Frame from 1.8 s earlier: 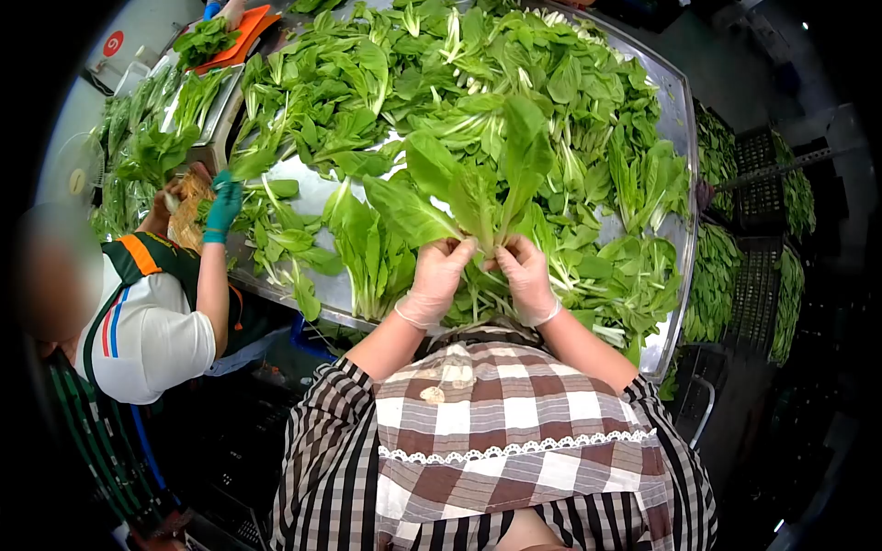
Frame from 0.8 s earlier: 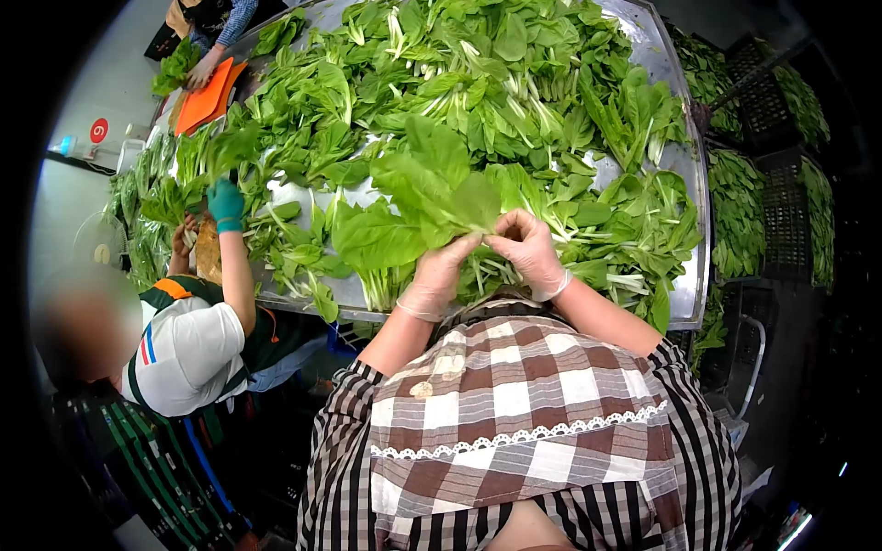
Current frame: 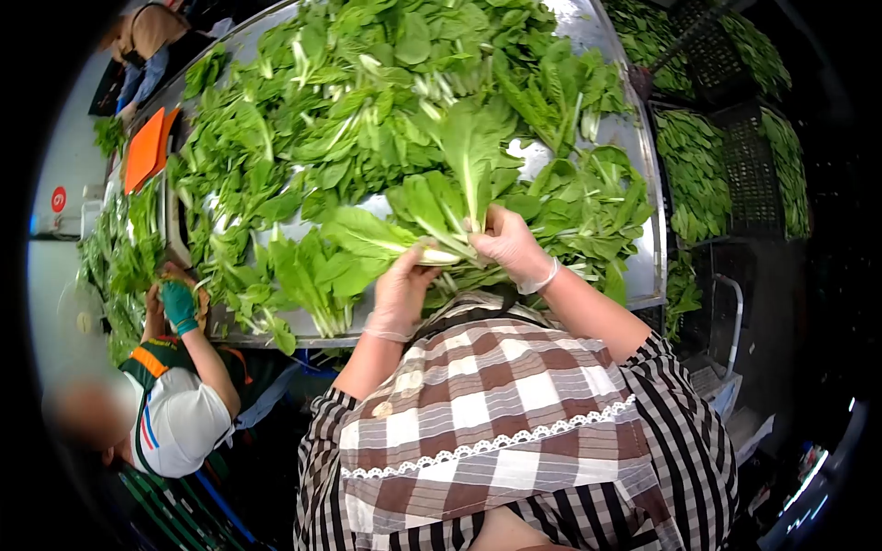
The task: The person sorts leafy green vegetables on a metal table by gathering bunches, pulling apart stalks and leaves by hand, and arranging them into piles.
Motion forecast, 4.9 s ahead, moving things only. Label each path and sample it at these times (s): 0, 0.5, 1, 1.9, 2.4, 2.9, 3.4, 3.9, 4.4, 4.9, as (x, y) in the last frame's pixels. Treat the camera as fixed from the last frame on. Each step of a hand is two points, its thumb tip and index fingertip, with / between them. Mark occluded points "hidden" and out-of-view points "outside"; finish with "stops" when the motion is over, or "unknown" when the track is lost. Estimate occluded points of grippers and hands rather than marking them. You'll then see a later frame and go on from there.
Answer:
bunch of bok choy: (379, 237) (363, 243) (369, 225) (352, 240) (375, 231) (373, 227) (375, 222) (383, 225) (378, 209) (379, 227)
bok choy plant: (535, 99) (540, 103) (457, 124) (405, 186) (400, 189) hidden hidden hidden hidden hidden
bok choy plant: hidden hidden (572, 98) (572, 98) (572, 98) (572, 98) (583, 89) (583, 95) (460, 143) (408, 204)
left hand: (414, 247)/(425, 240) (423, 258)/(421, 242) (432, 233)/(427, 216) (401, 241)/(400, 232) (425, 244)/(419, 234) (429, 259)/(419, 242) (434, 255)/(428, 235) (438, 260)/(435, 241) (432, 237)/(428, 221) (417, 241)/(424, 231)
right hand: (468, 236)/(466, 227) (561, 150)/(569, 137) (491, 186)/(495, 176) (446, 249)/(448, 243) (440, 271)/(450, 261) (490, 263)/(473, 242) (575, 134)/(585, 134) (580, 144)/(590, 142) (482, 216)/(486, 207) (452, 232)/(447, 247)

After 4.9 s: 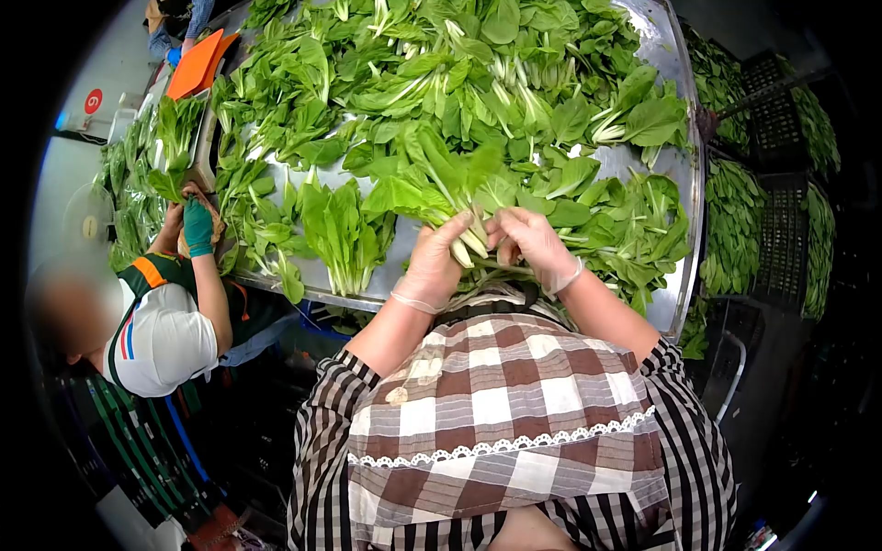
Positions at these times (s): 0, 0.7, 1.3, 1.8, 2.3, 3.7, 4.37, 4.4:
bunch of bok choy: (427, 190) (416, 191) (409, 190) (404, 192) (346, 226) (354, 232) stops
leafy bok choy bunch: (648, 118) (648, 118) (648, 118) (648, 118) (648, 118) (651, 113) (505, 161) (509, 160)
left hand: (464, 214)/(472, 206) (453, 218)/(459, 206) (457, 223)/(452, 211) (457, 225)/(454, 215) (377, 270)/(364, 247) (345, 278)/(340, 274) (498, 229)/(482, 207) (498, 231)/(477, 203)
right hand: (500, 214)/(490, 228) (479, 228)/(473, 214) (473, 238)/(473, 232) (475, 238)/(480, 233) (509, 255)/(512, 245) (617, 134)/(620, 142) (500, 244)/(495, 232) (499, 246)/(494, 234)

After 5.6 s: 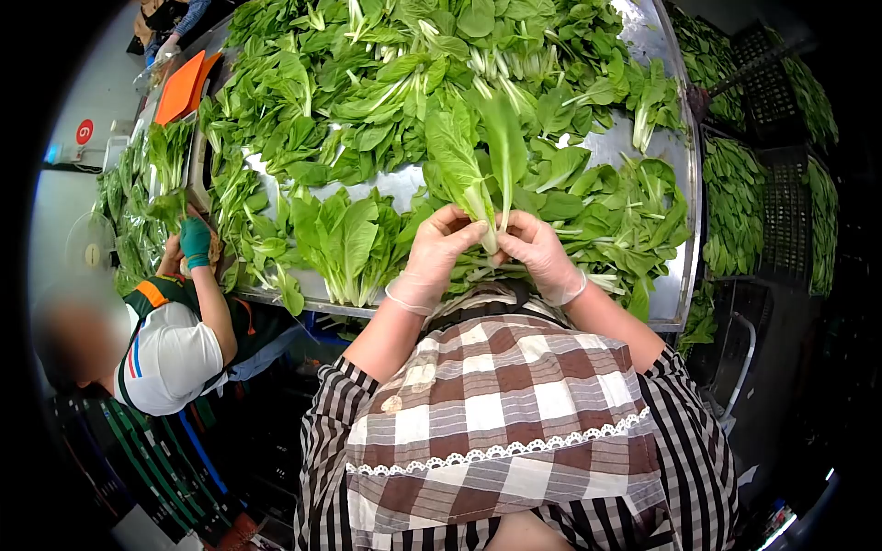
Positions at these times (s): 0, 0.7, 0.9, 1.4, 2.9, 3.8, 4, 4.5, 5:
leafy bok choy bunch: (475, 163) (487, 163) (511, 163) (463, 165) (429, 191) (412, 195) (409, 194) (417, 189) (412, 174)
bok choy plant: (652, 99) (652, 99) (652, 99) (652, 99) (676, 104) (443, 149) (437, 149) (470, 143) (442, 162)
left hand: (480, 227)/(481, 215) (481, 226)/(475, 215) (480, 229)/(470, 221) (471, 217)/(474, 214) (453, 225)/(458, 216) (470, 216)/(460, 200) (466, 214)/(455, 197) (458, 217)/(455, 203) (471, 225)/(466, 208)
right hand: (499, 237)/(490, 223) (497, 233)/(500, 219) (506, 228)/(510, 216) (485, 250)/(491, 242) (655, 147)/(659, 147) (484, 239)/(499, 235) (487, 232)/(497, 216) (489, 233)/(489, 218) (486, 232)/(490, 228)

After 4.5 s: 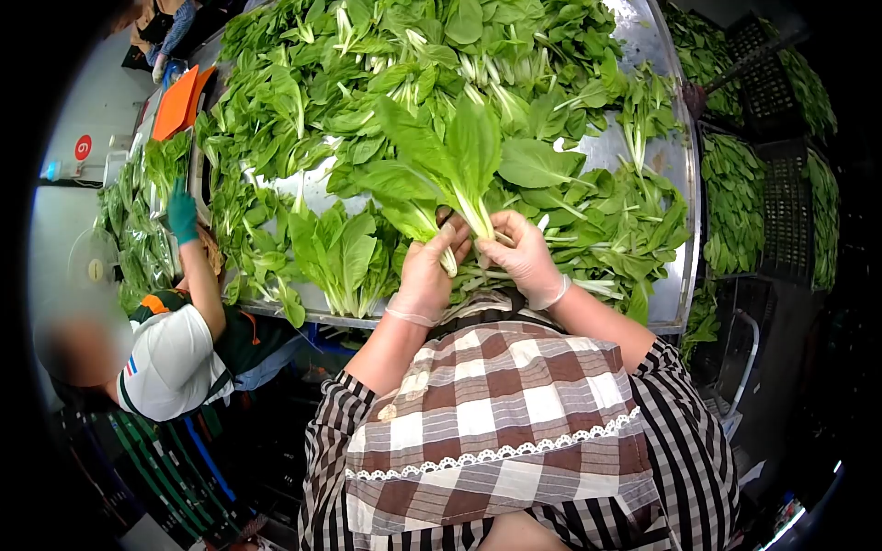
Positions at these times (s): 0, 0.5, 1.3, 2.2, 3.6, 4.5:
leafy bok choy bunch: (407, 204) (400, 190) (429, 210) (388, 200) (418, 195) (395, 220)
bok choy plant: (455, 158) (428, 177) hidden hidden hidden hidden
bok choy plant: (644, 110) (644, 110) (656, 111) (500, 155) (458, 183) hidden
left hand: (451, 228)/(449, 213) (464, 236)/(459, 218) (443, 254)/(454, 255) (440, 251)/(448, 235) (467, 246)/(462, 225) (448, 254)/(447, 226)
right hand: (481, 243)/(482, 228) (479, 242)/(484, 237) (645, 154)/(660, 154) (498, 234)/(501, 217) (468, 261)/(484, 251) (488, 245)/(495, 239)

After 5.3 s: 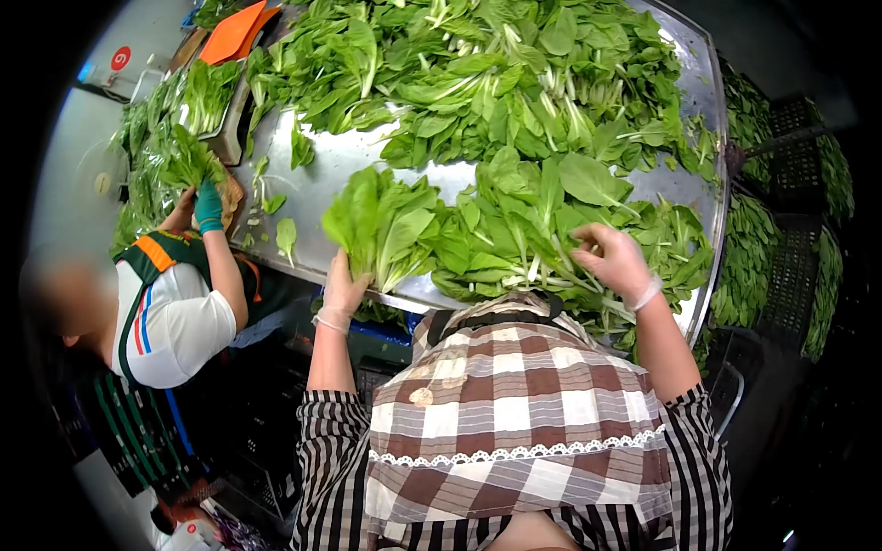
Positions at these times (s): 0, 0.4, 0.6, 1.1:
small bok choy stalk: hidden hidden (521, 42) (522, 62)
left hand: (367, 273)/(352, 250) (356, 280)/(341, 258) (347, 280)/(327, 251) (419, 225)/(409, 195)
right hand: (577, 254)/(578, 238) (547, 165)/(549, 152) (539, 79)/(549, 68) (541, 91)/(544, 76)

